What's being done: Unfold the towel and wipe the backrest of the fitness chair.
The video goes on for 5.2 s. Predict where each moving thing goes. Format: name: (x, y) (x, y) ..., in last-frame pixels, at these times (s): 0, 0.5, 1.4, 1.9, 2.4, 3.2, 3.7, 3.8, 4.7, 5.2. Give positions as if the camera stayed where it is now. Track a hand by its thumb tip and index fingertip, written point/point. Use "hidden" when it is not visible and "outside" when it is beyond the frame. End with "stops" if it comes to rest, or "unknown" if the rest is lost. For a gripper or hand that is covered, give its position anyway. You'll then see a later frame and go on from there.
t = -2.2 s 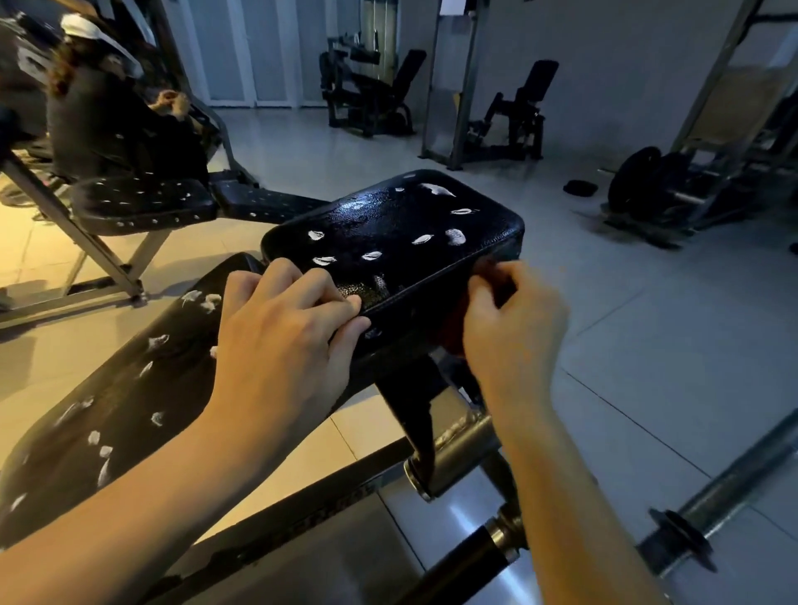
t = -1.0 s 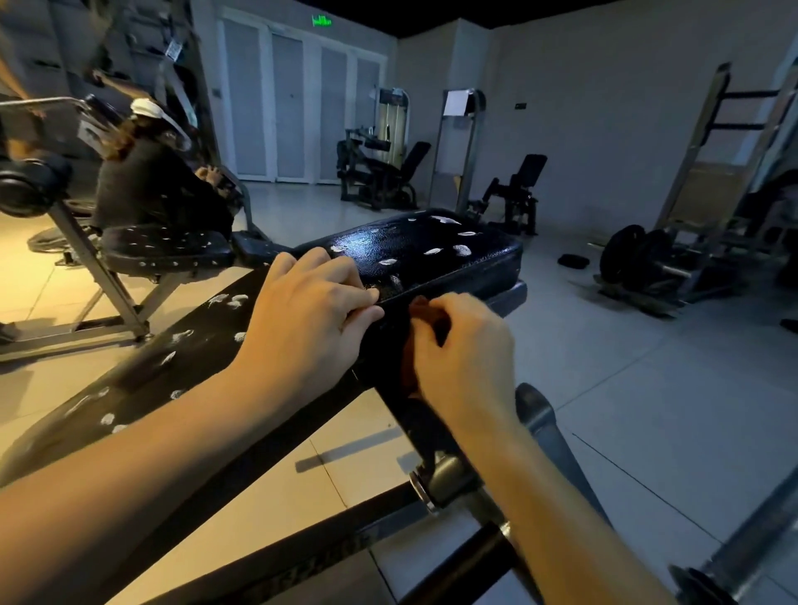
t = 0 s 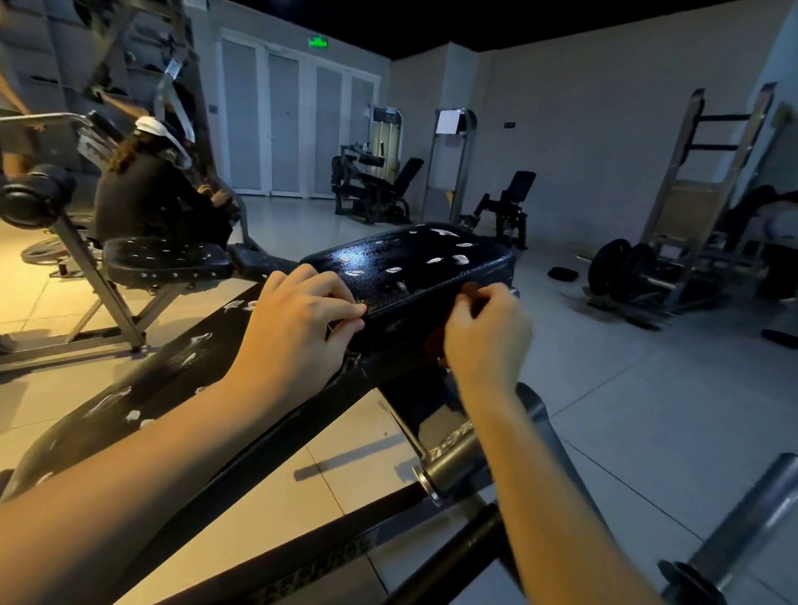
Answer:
small reddish-brown towel: (445, 327) (424, 336) (443, 340) (391, 361) (410, 363) (401, 358) (418, 340) (447, 329) (396, 360) (510, 309)
right hand: (458, 294)/(461, 295) (437, 303)/(439, 301) (452, 304)/(455, 303) (396, 329)/(397, 325) (423, 322)/(424, 323) (407, 323)/(406, 322) (435, 302)/(436, 302) (469, 291)/(469, 295) (404, 325)/(406, 319) (531, 267)/(537, 267)

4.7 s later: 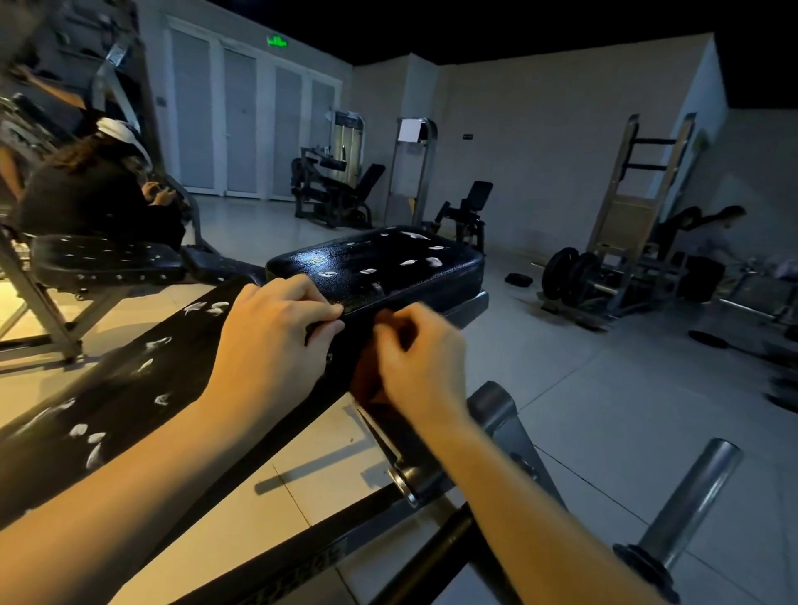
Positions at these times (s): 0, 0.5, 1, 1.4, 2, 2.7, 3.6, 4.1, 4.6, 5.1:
small reddish-brown towel: (372, 362) (480, 310) (439, 304) (494, 260) (453, 317) (445, 368) (374, 312) (313, 259) (335, 256) (315, 247)
left hand: (339, 323)/(341, 313) (339, 322)/(342, 313) (341, 323)/(343, 313) (340, 320)/(342, 310) (338, 316)/(341, 308) (374, 323)/(365, 300) (367, 268)/(377, 275) (342, 230)/(330, 238) (340, 270)/(329, 264) (326, 255)/(316, 254)
right hand: (380, 326)/(382, 320) (499, 270)/(504, 270) (449, 280)/(453, 279) (501, 253)/(509, 249) (480, 295)/(483, 285) (460, 330)/(459, 322) (381, 335)/(375, 345) (475, 279)/(483, 273) (486, 251)/(486, 244) (487, 253)/(486, 249)

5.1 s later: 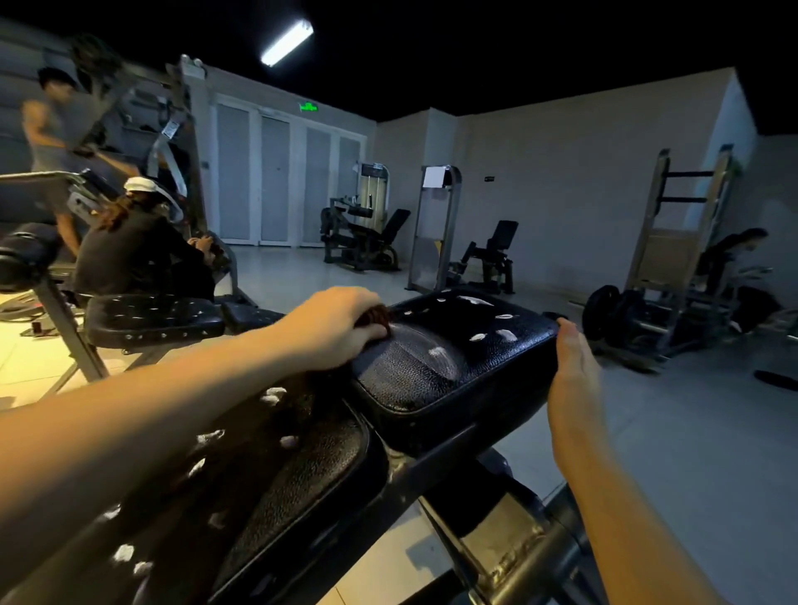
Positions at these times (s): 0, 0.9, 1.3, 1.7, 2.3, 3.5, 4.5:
small reddish-brown towel: (373, 321) (366, 336) (421, 375) (420, 316) (432, 351) (373, 301) (355, 311)
left hand: (385, 329)/(373, 328) (376, 350)/(371, 346) (429, 391)/(426, 388) (434, 331)/(424, 328) (435, 366)/(435, 361) (386, 309)/(377, 307) (369, 320)/(361, 318)
right hand: (568, 324)/(560, 315) (555, 330)/(562, 315) (548, 335)/(563, 314) stops

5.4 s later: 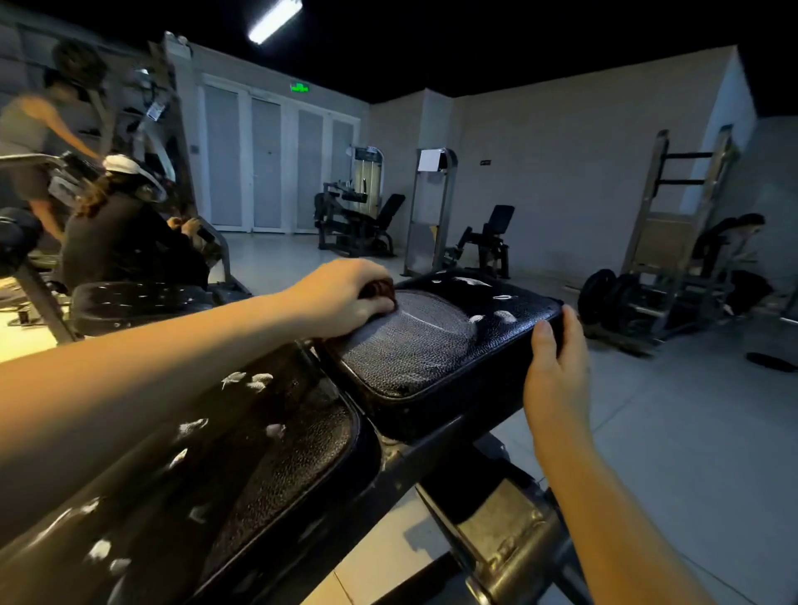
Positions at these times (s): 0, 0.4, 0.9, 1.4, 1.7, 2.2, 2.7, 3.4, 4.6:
small reddish-brown towel: (378, 293) (402, 326) (414, 326) (408, 316) (437, 285) (432, 284) (423, 289) (437, 322) (428, 311)
left hand: (393, 303)/(385, 301) (415, 342)/(411, 337) (427, 345)/(426, 339) (421, 333)/(415, 329) (451, 300)/(439, 298) (444, 298)/(433, 298) (436, 302)/(424, 299) (447, 339)/(442, 335) (436, 318)/(432, 316)

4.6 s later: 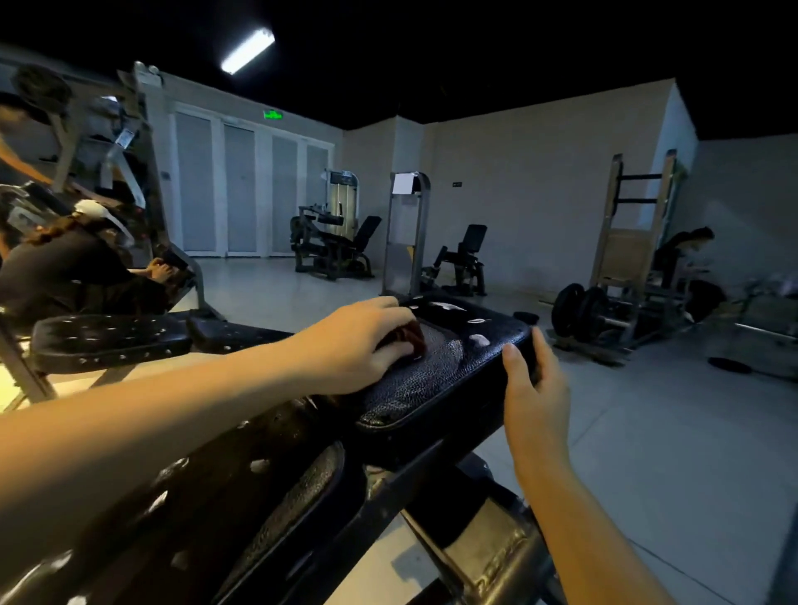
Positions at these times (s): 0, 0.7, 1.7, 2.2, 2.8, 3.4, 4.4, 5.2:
small reddish-brown towel: (407, 338) (379, 304) (375, 316) (430, 328) (383, 312) (417, 297) (484, 299) (367, 306)
left hand: (415, 345)/(411, 342) (394, 308)/(391, 302) (388, 324)/(392, 318) (438, 339)/(442, 333) (392, 321)/(396, 313) (425, 304)/(423, 301) (489, 310)/(488, 308) (379, 315)/(381, 312)

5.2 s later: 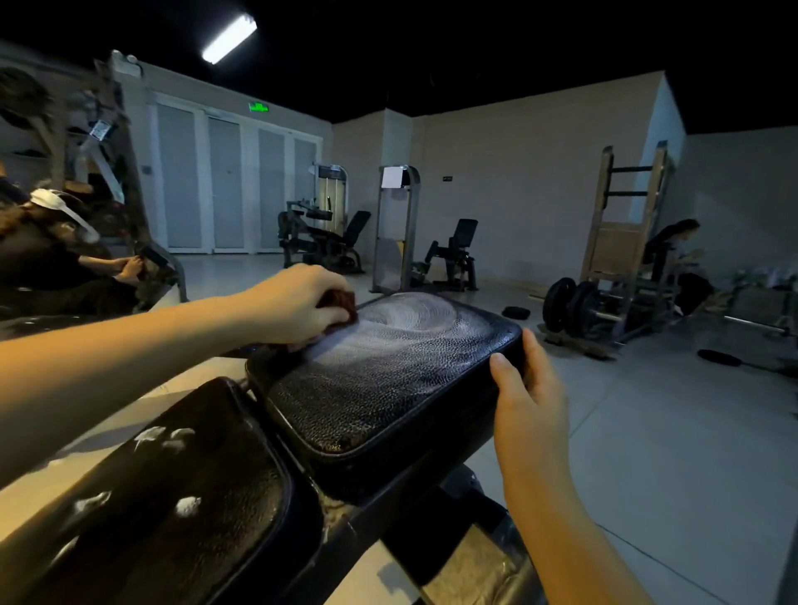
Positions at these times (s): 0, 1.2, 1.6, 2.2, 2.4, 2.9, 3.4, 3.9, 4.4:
small reddish-brown towel: (337, 306) (385, 325) (471, 310) (470, 339) (358, 321) (354, 333) (436, 336) (482, 328) (485, 302)
left hand: (350, 315)/(353, 311) (395, 330)/(394, 332) (474, 318)/(475, 315) (470, 345)/(476, 342) (369, 328)/(365, 329) (368, 345)/(373, 340) (441, 349)/(445, 348) (485, 335)/(489, 333) (485, 307)/(479, 309)

